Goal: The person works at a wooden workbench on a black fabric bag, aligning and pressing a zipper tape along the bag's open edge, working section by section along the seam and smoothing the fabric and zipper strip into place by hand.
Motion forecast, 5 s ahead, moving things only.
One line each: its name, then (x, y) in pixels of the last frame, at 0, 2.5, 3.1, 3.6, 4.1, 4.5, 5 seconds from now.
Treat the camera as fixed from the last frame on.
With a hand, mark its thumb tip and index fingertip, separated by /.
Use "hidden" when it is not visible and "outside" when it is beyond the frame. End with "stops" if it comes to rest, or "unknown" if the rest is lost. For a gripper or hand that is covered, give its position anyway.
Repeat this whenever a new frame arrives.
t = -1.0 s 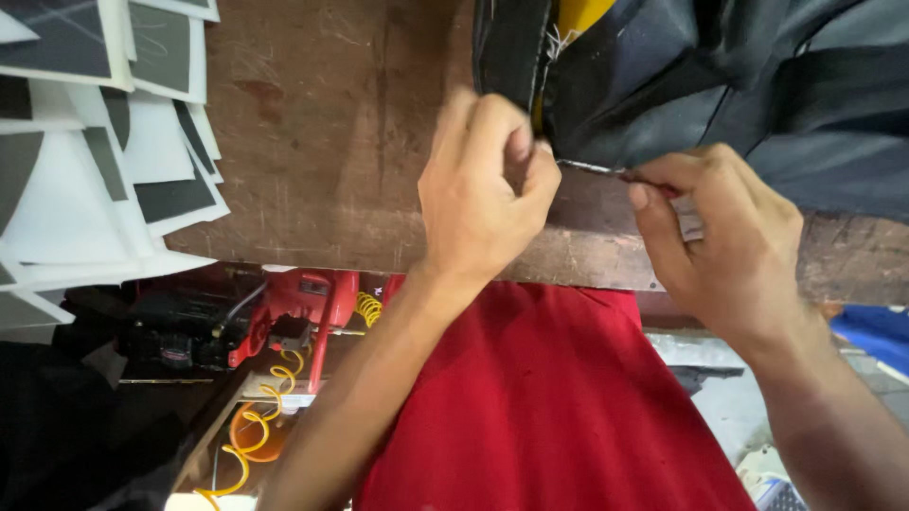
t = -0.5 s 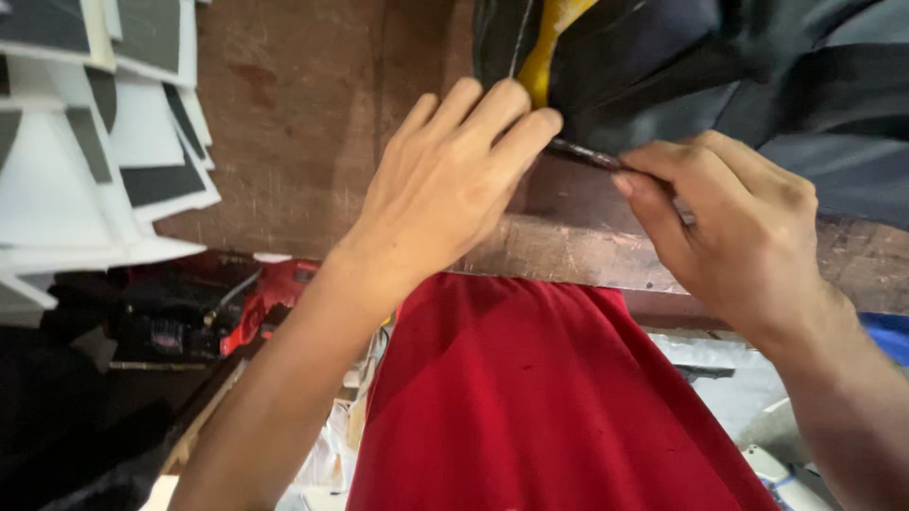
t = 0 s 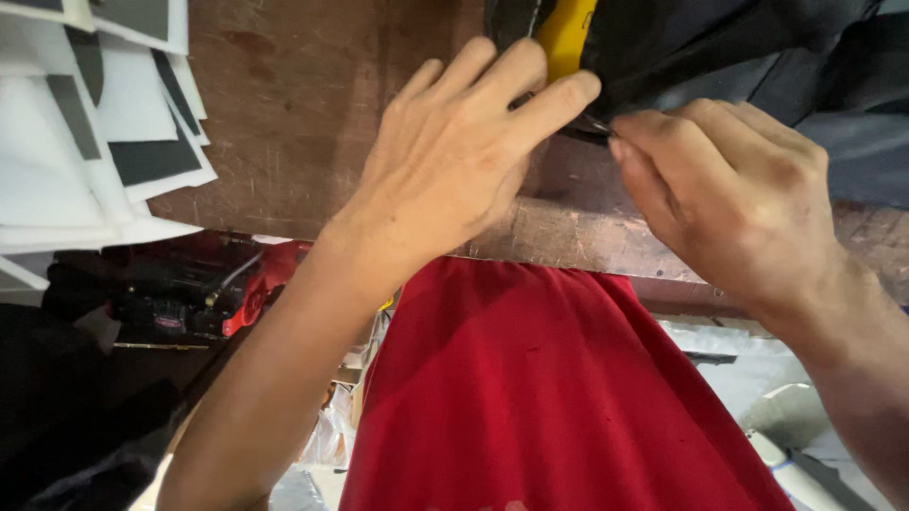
black fabric bag: (717, 57) (747, 33) (750, 30) (749, 30) (741, 14) (732, 7) (726, 11)
thin metal blade tool: (601, 126) (607, 104) (610, 99) (603, 99) (601, 94) (601, 96) (596, 103)
left hand: (527, 140)/(574, 87) (663, 26)/(652, 10) (665, 20)/(630, 26) (670, 20)/(641, 28) (664, 12)/(651, 34) (660, 11)/(656, 26) (645, 13)/(619, 37)
right hand: (621, 139)/(637, 132) (625, 112)/(640, 99) (629, 116)/(641, 90) (613, 110)/(628, 90) (618, 101)/(633, 96) (623, 107)/(642, 93) (630, 101)/(653, 116)

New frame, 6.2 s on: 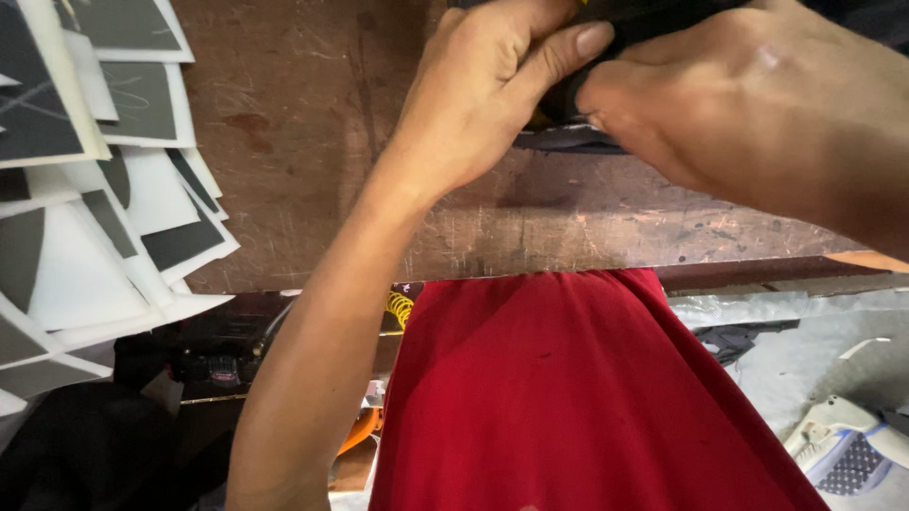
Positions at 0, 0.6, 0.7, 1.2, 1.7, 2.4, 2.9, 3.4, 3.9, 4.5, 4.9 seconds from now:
black fabric bag: (668, 17) (661, 30) (662, 23) (656, 33) (710, 29) (712, 48) (695, 58) (697, 57) (689, 60) stops
thin metal blade tool: (579, 122) hidden hidden hidden (643, 127) (639, 146) hidden hidden hidden hidden hidden
left hand: (598, 28)/(580, 49) (595, 30)/(598, 25) (591, 31)/(586, 37) (596, 28)/(557, 64) (561, 66)/(528, 68) (564, 163)/(575, 162) (566, 171)/(574, 179) (576, 179)/(576, 179) (575, 184)/(576, 182) (580, 184)/(577, 184) (576, 188)/(572, 188)
right hand: (623, 115)/(659, 126) (627, 118)/(664, 122) (625, 120)/(659, 122) (634, 128)/(662, 126) (681, 142)/(676, 117) (670, 159)/(679, 140) (658, 174)/(661, 155) (651, 166)/(654, 152) (650, 168)/(660, 158) (678, 169)/(651, 148) (682, 167)/(655, 148)

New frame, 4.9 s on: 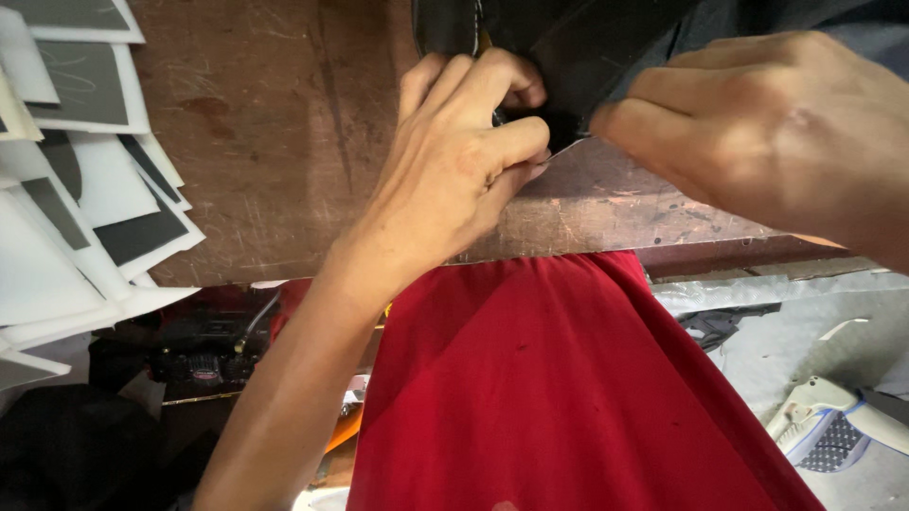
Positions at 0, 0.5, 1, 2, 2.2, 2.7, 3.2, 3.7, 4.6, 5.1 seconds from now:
black fabric bag: (639, 31) (630, 38) (612, 46) (587, 54) (586, 50) (587, 44) (588, 47) (730, 9) outside outside
thin metal blade tool: hidden hidden hidden hidden hidden hidden hidden (685, 130) (605, 111) (563, 101)
left hand: (535, 167)/(529, 167) (526, 172)/(525, 167) (531, 174)/(522, 169) (528, 179)/(516, 170) (527, 177)/(515, 169) (528, 179)/(517, 171) (527, 180)/(518, 174) (545, 172)/(537, 149) (455, 129)/(454, 102) (445, 126)/(466, 110)
right hand: (638, 143)/(611, 124) (656, 156)/(618, 130) (668, 157)/(644, 134) (674, 143)/(655, 129) (671, 138)/(659, 122) (668, 151)/(633, 129) (664, 151)/(654, 137) (661, 153)/(664, 126) (607, 170)/(616, 148) (583, 114)/(589, 88)

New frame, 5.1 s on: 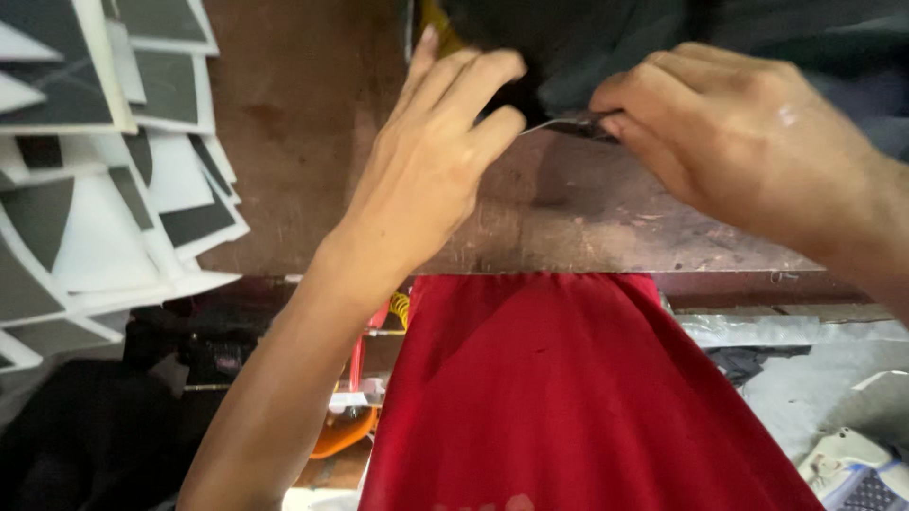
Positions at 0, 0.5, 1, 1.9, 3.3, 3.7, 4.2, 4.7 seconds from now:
black fabric bag: (660, 28) (559, 62) (553, 65) (553, 63) (554, 68) (570, 75) (572, 77) (635, 69)
thin metal blade tool: (594, 121) hidden hidden hidden (571, 126) (605, 118) (615, 131) (688, 118)
left hand: (482, 137)/(503, 124) (475, 141)/(496, 142) (472, 143)/(504, 141) (476, 142)/(506, 145) (477, 147)/(503, 148) (476, 146)/(500, 151) (478, 143)/(496, 155) (540, 139)/(552, 120)
right hand: (612, 133)/(619, 110) (602, 120)/(605, 116) (612, 119)/(616, 120) (597, 119)/(597, 115) (606, 117)/(649, 107) (618, 105)/(665, 108) (638, 104)/(672, 107) (679, 128)/(692, 110)

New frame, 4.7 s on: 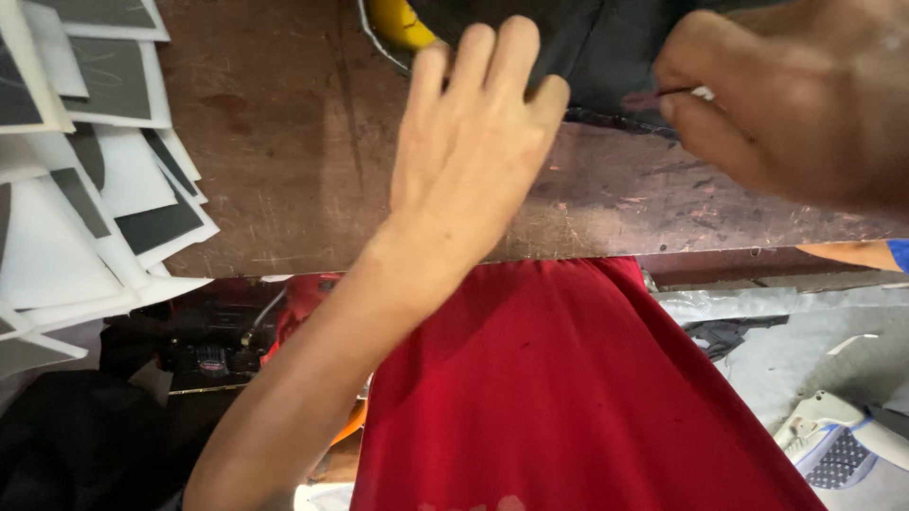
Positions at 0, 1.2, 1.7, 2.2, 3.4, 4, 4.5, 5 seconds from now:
black fabric bag: (611, 45) (597, 38) (606, 44) (611, 48) (632, 48) (620, 45) (598, 41) (590, 42)
thin metal blade tool: (668, 97) hidden hidden hidden hidden hidden (583, 123) hidden
left hand: (515, 124)/(527, 103) (500, 144)/(516, 138) (512, 147)/(512, 141) (503, 148)/(510, 143) (548, 154)/(556, 133) (548, 158)/(552, 138) (544, 163)/(539, 152) (532, 166)/(535, 156)
right hand: (658, 108)/(671, 88) (641, 127)/(631, 121) (631, 136)/(636, 115) (660, 134)/(645, 130) (623, 144)/(635, 122) (610, 134)/(632, 128) (618, 120)/(650, 128) (630, 129)/(639, 124)

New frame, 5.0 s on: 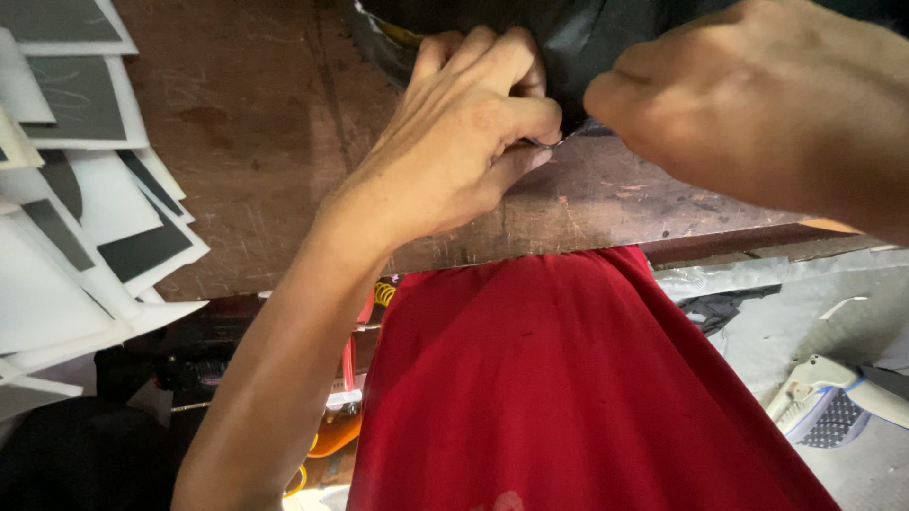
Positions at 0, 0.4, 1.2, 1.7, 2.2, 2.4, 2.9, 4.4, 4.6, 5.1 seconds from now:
black fabric bag: (596, 28) (608, 28) (613, 27) (614, 28) (630, 31) (640, 33) (658, 37) (636, 37) (642, 41) (636, 32)
thin metal blade tool: hidden hidden hidden hidden (666, 106) (670, 102) (606, 112) (624, 119) (611, 121) hidden
left hand: (540, 162)/(543, 152) (535, 165)/(543, 157) (521, 159)/(548, 152) (512, 164)/(546, 154) (574, 132)/(568, 118) (568, 115)/(573, 106) (564, 125)/(577, 100) (561, 134)/(576, 103) stops
right hand: (640, 117)/(650, 111) (638, 120)/(654, 116) (651, 113)/(640, 109) (645, 113)/(651, 112) (664, 108)/(683, 90) (673, 114)/(686, 92) (632, 127)/(646, 109) (650, 130)/(659, 112) (649, 128)/(664, 117) (664, 119)/(671, 104)

